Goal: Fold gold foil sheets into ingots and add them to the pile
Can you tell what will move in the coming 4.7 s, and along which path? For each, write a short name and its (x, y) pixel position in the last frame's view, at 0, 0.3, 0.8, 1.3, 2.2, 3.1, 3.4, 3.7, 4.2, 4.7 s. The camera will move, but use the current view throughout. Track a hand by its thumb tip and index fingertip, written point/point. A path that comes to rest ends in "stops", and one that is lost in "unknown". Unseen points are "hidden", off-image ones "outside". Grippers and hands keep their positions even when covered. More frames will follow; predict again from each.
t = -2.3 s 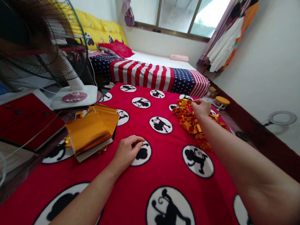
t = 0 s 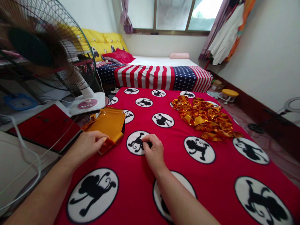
gold foil sheet with white backing: (103, 129) (102, 127) (106, 133) (144, 132) (147, 144) (151, 145) (153, 146) (151, 148) (153, 138) (153, 139)
left hand: (107, 137)/(109, 140) (115, 140)/(108, 136) (111, 133)/(108, 136) (142, 138)/(139, 134) (146, 144)/(144, 134) (147, 144)/(146, 136) (147, 145)/(144, 134) (149, 139)/(145, 131) (148, 133)/(147, 134) (147, 133)/(147, 134)
right hand: (146, 143)/(142, 142) (146, 143)/(142, 143) (146, 144)/(142, 143) (152, 142)/(158, 124) (161, 157)/(152, 152) (160, 141)/(161, 144) (161, 142)/(163, 137) (160, 141)/(162, 140) (162, 134)/(163, 140) (163, 134)/(164, 142)

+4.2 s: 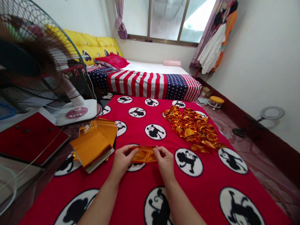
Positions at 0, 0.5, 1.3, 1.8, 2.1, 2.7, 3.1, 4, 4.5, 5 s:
left hand: (140, 149)/(139, 148) (139, 149)/(139, 149) (139, 149)/(139, 150) (139, 149)/(138, 150) (138, 148)/(139, 150) (139, 149)/(139, 149) (139, 149)/(139, 150) (137, 152)/(136, 153) (139, 154)/(141, 155) (138, 162)/(141, 154)
right hand: (154, 149)/(155, 154) (154, 150)/(156, 157) (152, 151)/(152, 155) (154, 150)/(152, 154) (155, 149)/(153, 154) (155, 149)/(153, 154) (155, 149)/(154, 155) (154, 153)/(152, 156) (154, 155)/(150, 155) (142, 162)/(150, 155)

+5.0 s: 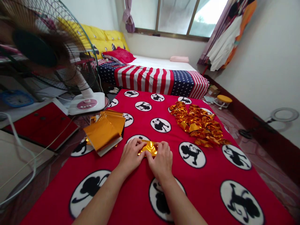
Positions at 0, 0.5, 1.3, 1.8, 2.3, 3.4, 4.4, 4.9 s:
gold foil sheet with white backing: (149, 149) (150, 149) (150, 150) (148, 149) (146, 146) (151, 149) (150, 148) (153, 142)
right hand: (148, 150)/(155, 145) (155, 154)/(158, 146) (128, 154)/(140, 135) (140, 161)/(152, 143) (150, 158)/(152, 143) (123, 166)/(140, 141) (158, 149)/(168, 136) (164, 140)/(161, 142)

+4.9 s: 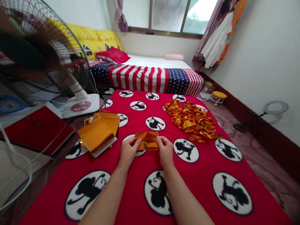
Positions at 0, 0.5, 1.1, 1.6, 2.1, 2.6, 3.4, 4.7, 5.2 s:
left hand: (142, 139)/(142, 139) (141, 140)/(142, 142) (142, 140)/(142, 143) (142, 140)/(141, 146) (142, 140)/(142, 146) (141, 140)/(141, 145) (143, 146)/(145, 144) (141, 151)/(144, 144) (139, 148)/(144, 144)
right hand: (158, 138)/(155, 140) (156, 138)/(154, 141) (158, 137)/(154, 141) (158, 138)/(155, 141) (157, 138)/(154, 141) (155, 137)/(153, 143) (153, 141)/(152, 141) (156, 152)/(154, 142) (156, 151)/(156, 142)

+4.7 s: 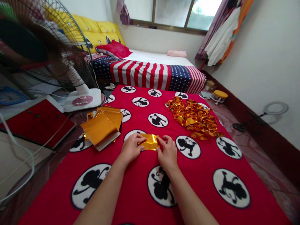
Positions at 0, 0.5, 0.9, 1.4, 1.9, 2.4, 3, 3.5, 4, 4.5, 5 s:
gold foil sheet with white backing: (150, 142) (150, 142) (150, 141) (149, 142) (156, 140) (149, 138) (147, 139) (146, 138) (146, 139) stops
left hand: (143, 146)/(146, 139) (142, 143)/(147, 140) (147, 144)/(147, 139) (144, 144)/(144, 131) (146, 141)/(144, 130) (139, 138)/(142, 141) (144, 145)/(147, 143) (142, 144)/(146, 144) (139, 149)/(141, 148) (138, 145)/(138, 146) (138, 145)/(137, 146)
right hand: (158, 147)/(157, 138) (159, 146)/(159, 138) (154, 140)/(162, 135) (160, 136)/(161, 137) (164, 139)/(162, 139) (161, 144)/(156, 144) (159, 144)/(154, 140) (154, 144)/(152, 143) (151, 149)/(149, 151) (154, 146)/(156, 149) (156, 146)/(156, 149)

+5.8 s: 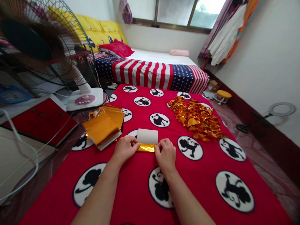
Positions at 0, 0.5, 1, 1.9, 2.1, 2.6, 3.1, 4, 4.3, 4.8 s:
gold foil sheet with white backing: (148, 141) (147, 140) (147, 140) (152, 132) stops
left hand: (139, 144)/(138, 146) (139, 144)/(138, 145) (139, 144)/(136, 141) (144, 135)/(141, 131) (144, 136)/(141, 132) (145, 136)/(150, 138) (147, 138)/(150, 137) (146, 139)/(149, 137) (145, 139)/(149, 138) (150, 139)/(152, 137)
right hand: (158, 145)/(158, 149) (158, 145)/(158, 148) (157, 145)/(159, 141) (161, 136)/(163, 132) (162, 137)/(163, 134) (159, 137)/(155, 137) (155, 140)/(156, 138) (156, 141)/(152, 135) (143, 144)/(146, 131) (151, 151)/(155, 138)

